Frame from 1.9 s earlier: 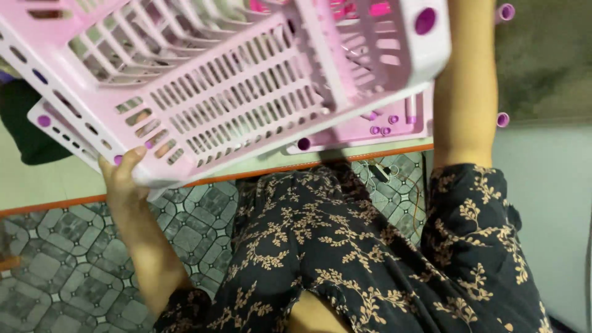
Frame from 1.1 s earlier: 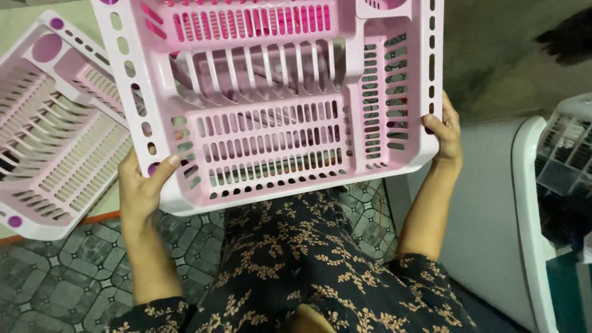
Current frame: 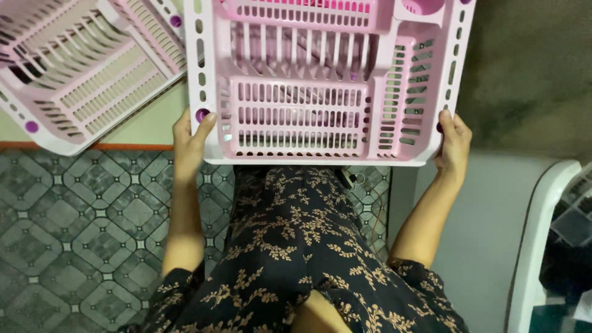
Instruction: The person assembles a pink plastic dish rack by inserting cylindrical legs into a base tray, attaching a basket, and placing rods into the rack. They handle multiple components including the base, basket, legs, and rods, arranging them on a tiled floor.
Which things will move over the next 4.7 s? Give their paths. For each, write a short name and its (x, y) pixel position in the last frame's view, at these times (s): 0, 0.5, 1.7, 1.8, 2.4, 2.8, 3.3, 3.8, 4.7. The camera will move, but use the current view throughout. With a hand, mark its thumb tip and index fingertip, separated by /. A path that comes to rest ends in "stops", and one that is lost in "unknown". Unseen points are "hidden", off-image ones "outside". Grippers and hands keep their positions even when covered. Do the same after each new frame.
light pink slotted dish rack basket: (324, 65) (327, 68) (332, 67) (335, 64) (327, 67) (309, 65) (291, 61) (320, 61) (330, 56)
left hand: (212, 115)/(211, 106) (203, 107)/(209, 108) (179, 17)/(182, 6) unknown
right hand: (445, 111)/(435, 110) (447, 114)/(436, 113) (449, 117)/(440, 111) (449, 118)/(440, 112) (443, 125)/(434, 118) (486, 55)/(469, 51) (452, 23)/(436, 17) (435, 42)/(452, 15) (437, 44)/(448, 27)

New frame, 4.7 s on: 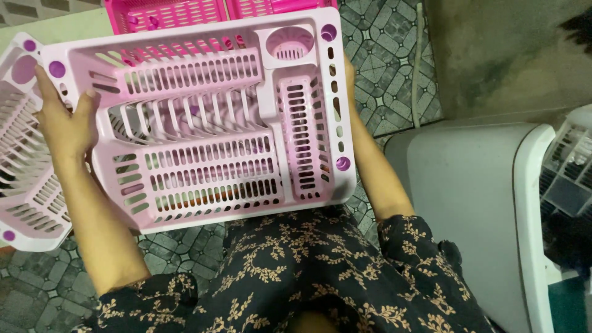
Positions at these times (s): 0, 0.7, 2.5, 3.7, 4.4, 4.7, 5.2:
light pink slotted dish rack basket: (205, 118) (197, 119) hidden (216, 144) (224, 134) (233, 129) (229, 121)
right hand: (315, 69)/(318, 50) (323, 55)/(324, 41) (353, 129)/(345, 119) (337, 148)/(355, 119) (365, 141)/(365, 126) (373, 136)/(371, 124) (364, 135)/(370, 123)

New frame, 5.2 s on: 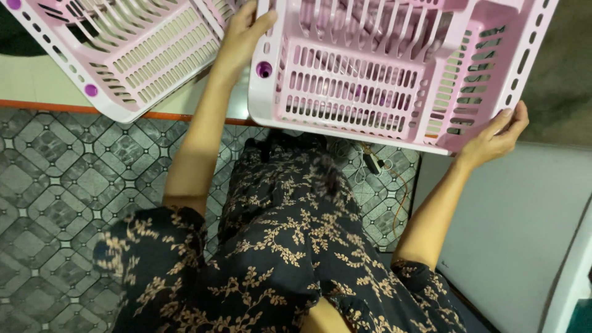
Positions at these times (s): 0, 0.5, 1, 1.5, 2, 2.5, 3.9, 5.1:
light pink slotted dish rack basket: (393, 46) (398, 39) (402, 33) (405, 48) (390, 60) (404, 73) (418, 69) (415, 61)
pink base tray with legs: hidden hidden hidden (359, 67) (340, 72) (324, 96) (320, 91) (319, 90)
left hand: (272, 21)/(273, 10) outside outside outside (276, 31)/outside (302, 46)/(305, 23) (308, 60)/(313, 29) (307, 44)/(299, 19)
right hand: (511, 113)/(519, 104) (515, 109)/(522, 99) (524, 112)/(523, 104) (552, 90)/(554, 86) (292, 108)/(326, 60) (306, 144)/(317, 80) (325, 89)/(311, 18) (305, 88)/(303, 11)

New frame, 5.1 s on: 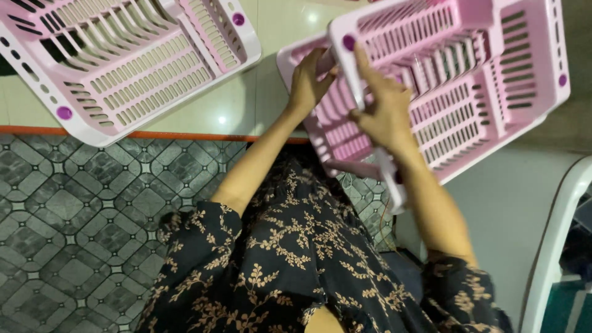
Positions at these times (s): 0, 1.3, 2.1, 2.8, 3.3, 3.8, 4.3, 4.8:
light pink slotted dish rack basket: (449, 83) (443, 76) (414, 81) (476, 124) (476, 100) (394, 76) (403, 69) (413, 84)
pink base tray with legs: (356, 111) (338, 106) (352, 92) (343, 103) (348, 90) hidden hidden hidden
left hand: (334, 70)/(327, 48) (328, 49)/(322, 39) (303, 137)/(301, 113) (353, 127)/(367, 128) (349, 141)/(354, 130) (295, 131)/(293, 110) (312, 126)/(294, 105) (389, 116)/(368, 69)
right hand: (354, 111)/(359, 45) (351, 94)/(355, 16) (289, 62)/(309, 29) (379, 177)/(439, 115) (362, 174)/(420, 110) (417, 165)/(430, 130) (514, 129)/(515, 120) (513, 158)/(492, 143)

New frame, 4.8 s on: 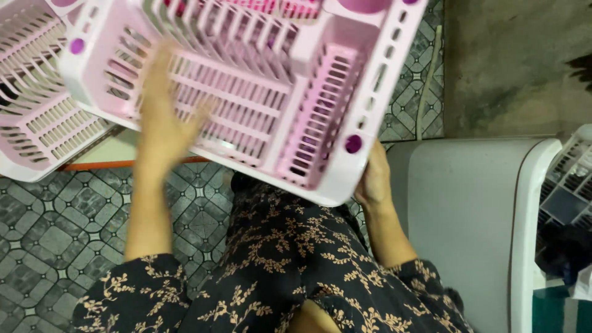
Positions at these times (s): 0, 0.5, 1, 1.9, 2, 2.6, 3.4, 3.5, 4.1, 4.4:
light pink slotted dish rack basket: (245, 74) (157, 107) (158, 105) (160, 86) (167, 68) (178, 70) (173, 75) (181, 75) (237, 83) (263, 81)
pink base tray with legs: hidden (290, 111) (275, 126) (272, 120) (281, 115) (293, 112) (291, 108) (295, 106) hidden hidden
left hand: (211, 108)/(178, 65) (224, 187)/(178, 125) (217, 202)/(196, 149) (256, 126)/(247, 29) (259, 117)/(261, 16) (281, 115)/(290, 11) (273, 119)/(296, 17) (287, 119)/(312, 22) (374, 121)/(385, 65) (407, 52)/(392, 17)
right hand: (367, 136)/(352, 123) (261, 164)/(247, 133) (248, 195)/(245, 183) (308, 70)/(315, 65) (306, 64)/(315, 63) (313, 40)/(318, 37) (368, 70)/(357, 66) (349, 81)/(340, 79) (360, 80)/(357, 80) (382, 114)/(377, 108)

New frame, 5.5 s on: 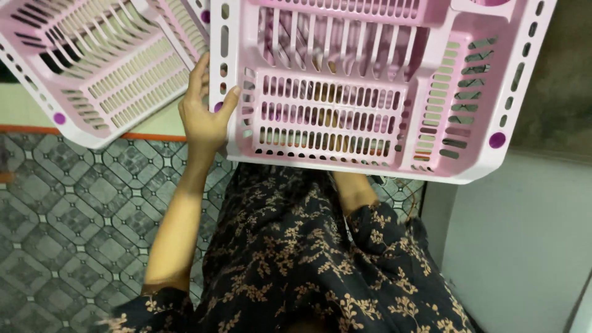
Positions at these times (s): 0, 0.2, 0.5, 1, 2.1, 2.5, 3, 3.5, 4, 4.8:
light pink slotted dish rack basket: (370, 65) (362, 60) (363, 67) (361, 80) (365, 61) (366, 56) (376, 64) (367, 70) (368, 76) (363, 80)
bundle of three pink rods: hidden hidden hidden (319, 204) (340, 98) stops
single pink rod with purple tip: hidden hidden hidden hidden hidden hidden hidden (317, 212) (341, 89) (341, 89)
small purple cap: hidden hidden hidden hidden hidden hidden hidden (383, 234) (375, 148) (375, 148)
left hand: (236, 89)/(207, 52) (239, 86)/(209, 48) (246, 83)/(215, 46) (251, 81)/(220, 45) (242, 80)/(236, 65) (246, 76)/(240, 60) (256, 80)/(249, 65) (254, 77)/(249, 68) (254, 82)/(248, 71) (296, 157)/(239, 148)
right hand: (331, 131)/(337, 111) (329, 132)/(336, 110) (328, 140)/(335, 112) (350, 245)/(341, 200) (337, 112)/(340, 115) (341, 113)/(343, 113) (344, 137)/(347, 133) (375, 243)/(373, 242) (419, 138)/(427, 119) (511, 77)/(512, 56)

